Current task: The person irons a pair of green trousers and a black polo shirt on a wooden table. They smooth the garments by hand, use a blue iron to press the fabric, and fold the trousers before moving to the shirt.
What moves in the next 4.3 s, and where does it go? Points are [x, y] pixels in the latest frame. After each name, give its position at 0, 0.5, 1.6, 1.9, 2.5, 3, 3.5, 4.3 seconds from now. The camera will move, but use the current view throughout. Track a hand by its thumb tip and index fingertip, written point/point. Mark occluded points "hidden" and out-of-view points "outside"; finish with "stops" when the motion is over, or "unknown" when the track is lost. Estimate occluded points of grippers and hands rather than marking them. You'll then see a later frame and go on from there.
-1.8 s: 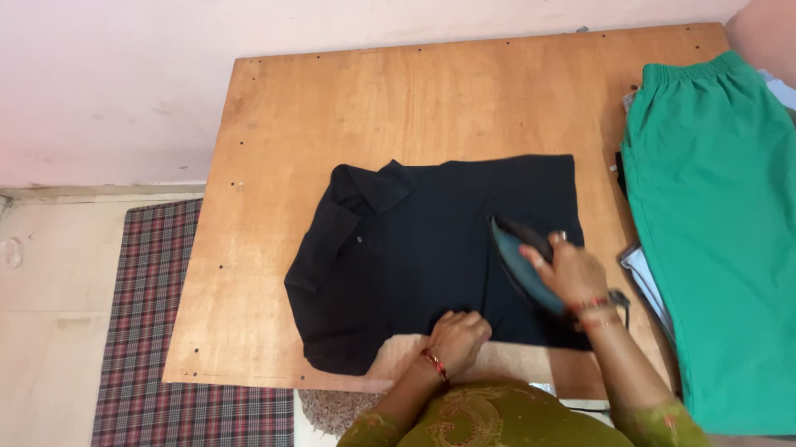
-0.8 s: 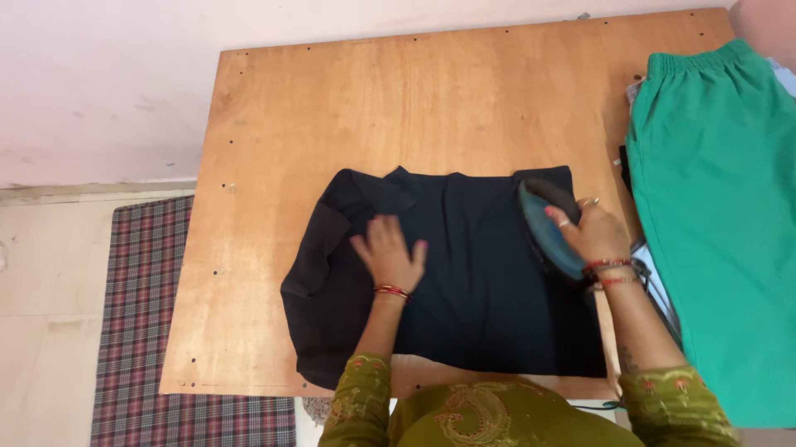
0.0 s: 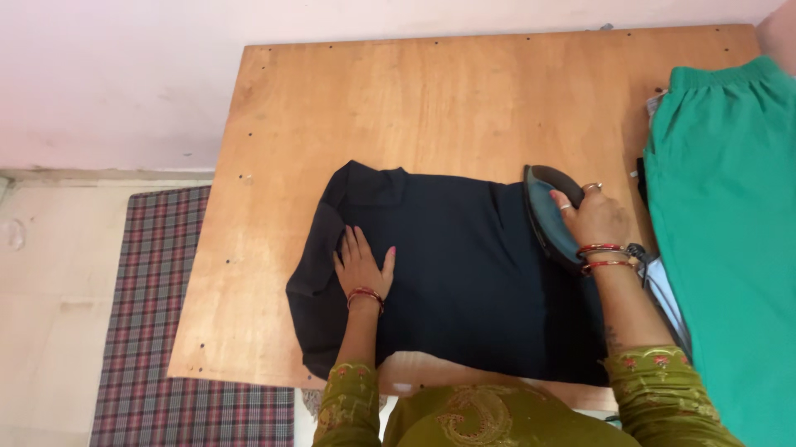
black polo shirt: [438, 271] [435, 286] [426, 290] [434, 287] [443, 287] [456, 286] [451, 273] [440, 272]
blue and black iron: [556, 217] [547, 306] [499, 310] [546, 251] [561, 342] [530, 316] [548, 352] [542, 254]
left hand: [391, 247]/[354, 227] [374, 289]/[338, 265] [373, 289]/[338, 272] [375, 289]/[338, 271] [423, 322]/[365, 283] [468, 282]/[429, 247] [507, 196]/[488, 176] [395, 227]/[370, 204]
right hand: [552, 196]/[585, 201] [553, 311]/[569, 303] [496, 308]/[523, 296] [538, 234]/[576, 233] [557, 339]/[580, 329] [524, 315]/[551, 302] [545, 351]/[569, 340] [535, 242]/[571, 239]

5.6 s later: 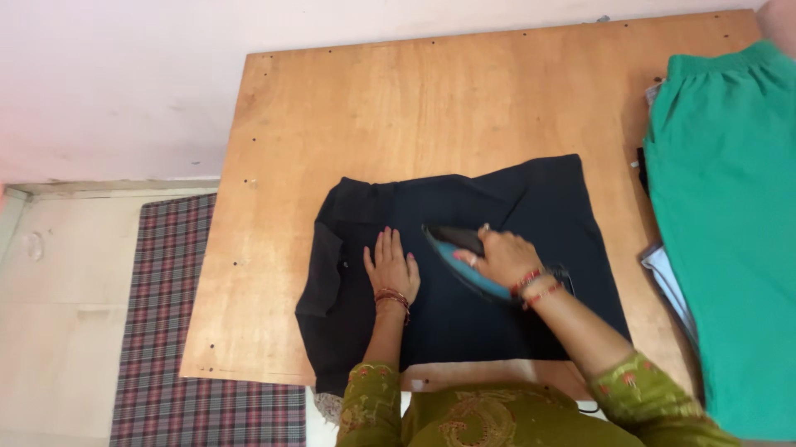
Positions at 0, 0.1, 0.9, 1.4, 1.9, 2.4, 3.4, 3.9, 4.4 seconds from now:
black polo shirt: [442, 279] [441, 282] [454, 259] [450, 260] [448, 262] [455, 258] [460, 260] [449, 258] [445, 252]
blue and black iron: [470, 261] [481, 285] [557, 219] [516, 244] [496, 262] [570, 284] [572, 190] [543, 259] [631, 338]
left hand: [409, 254]/[393, 230] [410, 254]/[393, 230] [419, 257]/[396, 234] [416, 256]/[395, 233] [418, 257]/[398, 233] [420, 255]/[397, 230] [449, 286]/[415, 252] [445, 284]/[413, 250] [477, 307]/[432, 258]
right hand: [457, 253]/[483, 239] [470, 278]/[496, 263] [543, 200]/[572, 199] [506, 237]/[535, 234] [484, 253]/[507, 243] [556, 267]/[589, 269] [566, 163]/[598, 167] [537, 247]/[563, 244] [625, 318]/[661, 332]

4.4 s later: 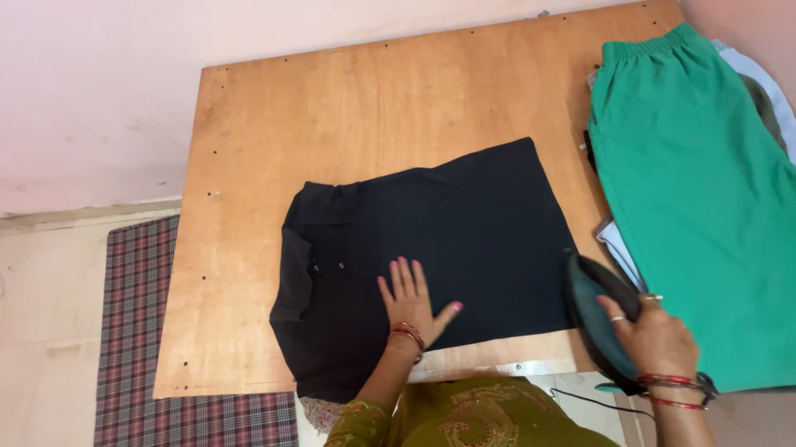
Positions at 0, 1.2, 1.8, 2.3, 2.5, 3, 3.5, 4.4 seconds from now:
black polo shirt: [423, 255] [396, 280] [430, 305] [456, 318] [424, 293] [406, 222] [412, 219] [429, 246]
blue and black iron: [606, 319] [593, 308] [601, 290] stops
left hand: [460, 305]/[412, 262] [452, 304]/[447, 305] [386, 310]/[342, 288] [397, 346]/[396, 323] [346, 280]/[330, 255] [440, 294]/[390, 251] [437, 347]/[436, 331] [467, 345]/[430, 283]
right hand: [601, 300]/[636, 310] [592, 286]/[626, 284] [468, 268]/[486, 215] [424, 297]/[423, 266] [463, 236]/[464, 216] [493, 241]/[517, 198] [517, 270]/[515, 250] [520, 302]/[531, 265]

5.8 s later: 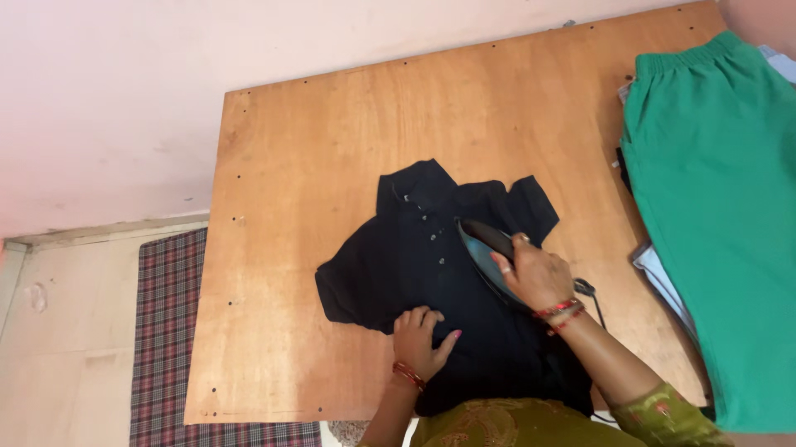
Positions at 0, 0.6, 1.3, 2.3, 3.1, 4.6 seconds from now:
black polo shirt: [454, 292] [446, 286] [454, 287] [471, 291] [456, 285] [445, 248]
blue and black iron: [500, 263] [469, 235] [482, 222] [626, 296] [625, 292] [621, 289]
left hand: [459, 330]/[442, 318] [452, 308]/[437, 316] [452, 308]/[437, 313] [436, 314]/[416, 276] [492, 362]/[452, 294] [462, 349]/[445, 324]
right hand: [494, 255]/[517, 249] [465, 225]/[488, 218] [479, 208]/[504, 203] [624, 273]/[663, 275] [629, 272]/[665, 261] [625, 270]/[654, 262]

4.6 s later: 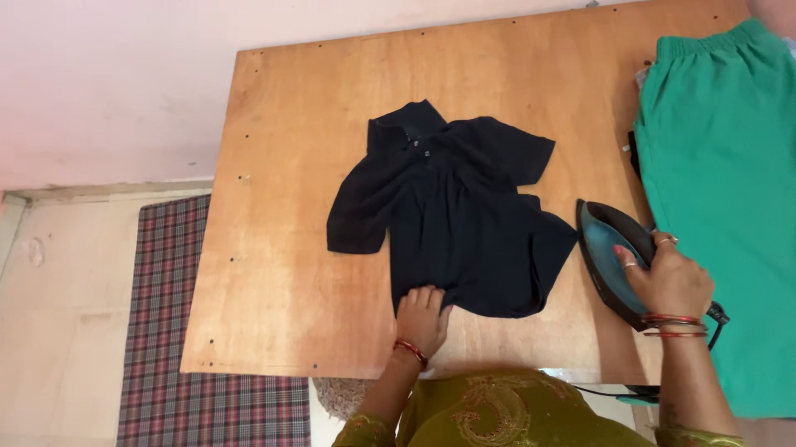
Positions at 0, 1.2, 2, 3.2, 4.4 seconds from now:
black polo shirt: [450, 217] [425, 243] [425, 241] [452, 264] [457, 262]
blue and black iron: [618, 263] [471, 237] [588, 318] [493, 213] [498, 208]
left hand: [457, 315]/[443, 291] [482, 321]/[464, 330] [519, 316]/[501, 273] [459, 323]/[450, 328] [426, 276]/[392, 247]
right hand: [623, 250]/[653, 244] [464, 219]/[492, 214] [594, 298]/[622, 309] [489, 192]/[515, 194] [493, 185]/[522, 183]

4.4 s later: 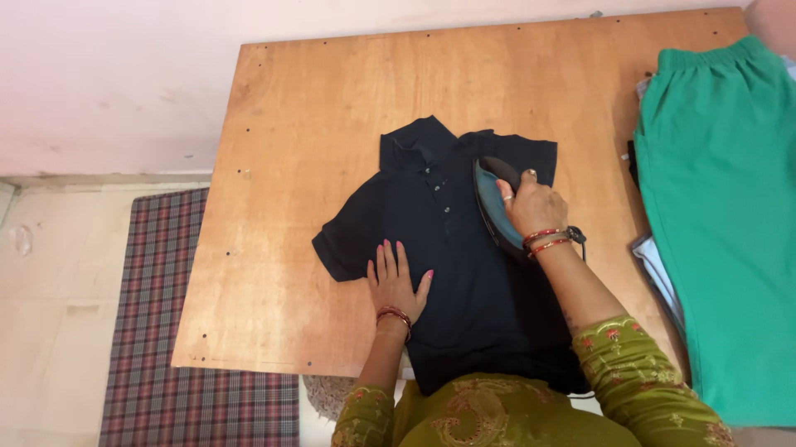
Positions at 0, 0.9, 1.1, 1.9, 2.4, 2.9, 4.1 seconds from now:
black polo shirt: [460, 258] [452, 254] [451, 244] [457, 249] [441, 252] [441, 255] [452, 248]
blue and black iron: [504, 206] [527, 251] [528, 241] [507, 200] [493, 239] [468, 212] [400, 239]
left hand: [429, 271]/[395, 242] [440, 167]/[412, 151] [435, 151]/[407, 141] [435, 207]/[408, 174] [356, 245]/[330, 223] [396, 263]/[361, 244] [382, 265]/[354, 235]
right hand: [500, 182]/[529, 181] [529, 232]/[559, 238] [526, 226]/[555, 235] [504, 180]/[529, 190] [484, 227]/[511, 220] [457, 199]/[486, 192] [386, 232]/[410, 219]

